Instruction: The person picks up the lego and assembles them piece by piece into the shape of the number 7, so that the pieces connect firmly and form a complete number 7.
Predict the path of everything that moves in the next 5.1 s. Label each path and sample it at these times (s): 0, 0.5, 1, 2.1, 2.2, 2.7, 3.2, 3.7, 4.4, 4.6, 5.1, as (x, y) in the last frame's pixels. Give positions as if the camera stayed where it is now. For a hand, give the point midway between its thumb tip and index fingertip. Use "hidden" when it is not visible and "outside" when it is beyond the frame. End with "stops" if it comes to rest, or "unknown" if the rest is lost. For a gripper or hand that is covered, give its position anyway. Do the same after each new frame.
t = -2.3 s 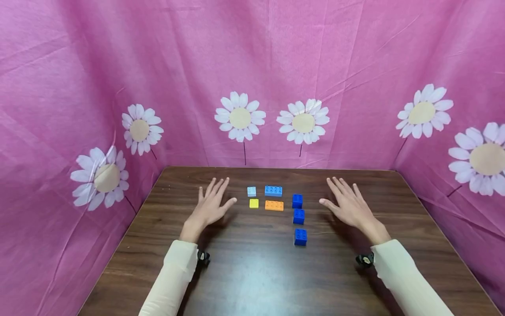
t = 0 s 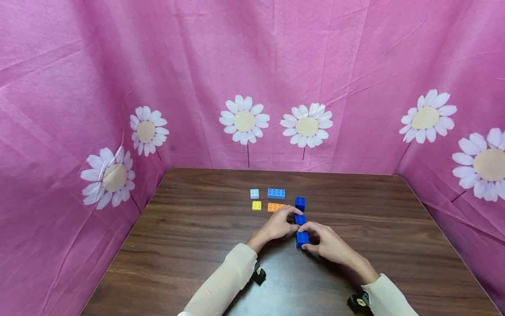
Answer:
dark blue square brick: (302, 240) (303, 229) (300, 221) (289, 215) (289, 215) (285, 217) stops
dark blue square brick: (300, 220) (293, 223) (290, 226) (285, 227) stops
left hand: (307, 223) (302, 226) (299, 228) (292, 230) stops
right hand: (306, 242) (306, 231) (302, 224) (292, 217) (292, 218) (289, 220) stops

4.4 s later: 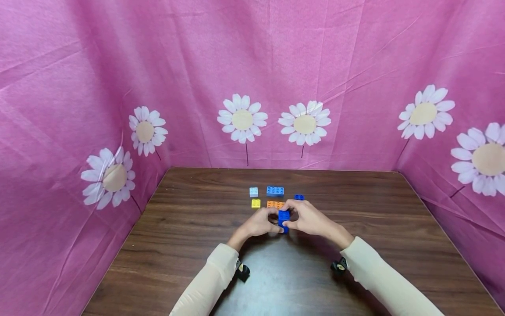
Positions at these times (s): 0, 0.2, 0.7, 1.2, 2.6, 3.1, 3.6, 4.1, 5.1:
right hand: (288, 221) (288, 221) (288, 222) (288, 222) (300, 210) (310, 198) (304, 201) stops

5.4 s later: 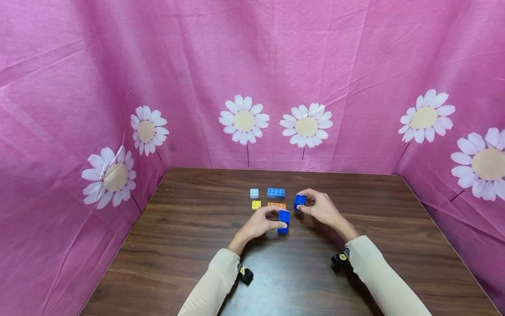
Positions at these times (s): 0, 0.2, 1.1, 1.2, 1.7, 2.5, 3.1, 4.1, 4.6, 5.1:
dark blue square brick: (300, 202) (300, 201) (294, 202) (293, 202) (290, 203) (286, 207) stops
right hand: (304, 203) (303, 202) (296, 202) (295, 202) (292, 205) (289, 210) stops

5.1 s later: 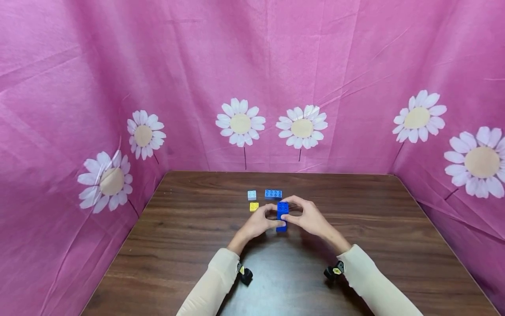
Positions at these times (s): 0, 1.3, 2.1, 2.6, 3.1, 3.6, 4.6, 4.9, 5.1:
orange rectangular brick: hidden (277, 209) (275, 205) (274, 198) (280, 198) (285, 203) stops
left hand: (290, 220) (285, 212) (286, 208) (286, 201) (294, 201) (299, 207) stops
right hand: (286, 212) (296, 212) stops

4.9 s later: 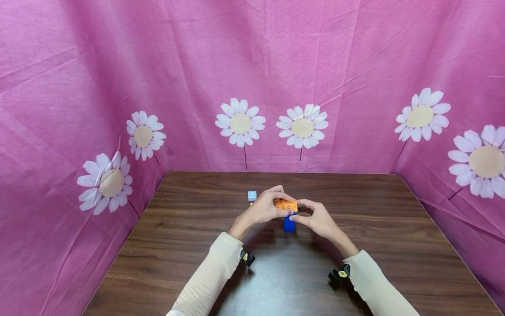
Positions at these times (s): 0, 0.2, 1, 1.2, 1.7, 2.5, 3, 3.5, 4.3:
dark blue square brick: (290, 220) (290, 220) (290, 220) (291, 220) (310, 216) (321, 214) stops
dark blue square brick: (290, 228) (290, 228) (290, 228) (291, 228) (309, 224) (320, 221) stops
dark blue square brick: hidden hidden hidden hidden (311, 210) (323, 207) stops
orange rectangular brick: (286, 205) (286, 205) (287, 205) (288, 205) (308, 201) (320, 198) stops
small yellow brick: (253, 207) (253, 207) (253, 207) (253, 207) (253, 207) (253, 207) (253, 207) (253, 207) (266, 216)
left hand: (301, 210) (301, 209) (300, 210) (297, 208) (279, 210) (269, 210) (259, 200) (259, 191) (274, 200)
right hand: (296, 213) (296, 213) (296, 213) (298, 211) (318, 207) (335, 196) (305, 206) (271, 214) (269, 220)

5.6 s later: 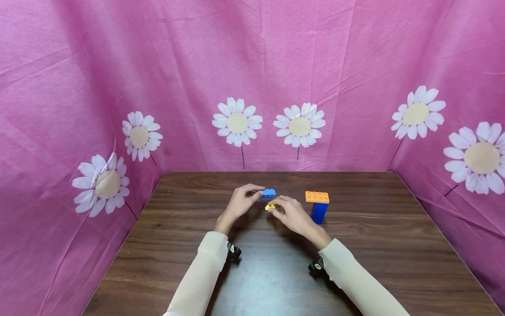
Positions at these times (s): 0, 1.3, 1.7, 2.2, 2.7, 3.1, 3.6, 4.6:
small yellow brick: (270, 207) (267, 197) (268, 196) (266, 196) (271, 198) (270, 199) (271, 199) (272, 204)
left hand: (269, 192) (267, 193) (271, 195) (270, 194) (274, 197) stops
right hand: (273, 210) (274, 196) (278, 197) (280, 195) (277, 197) stops

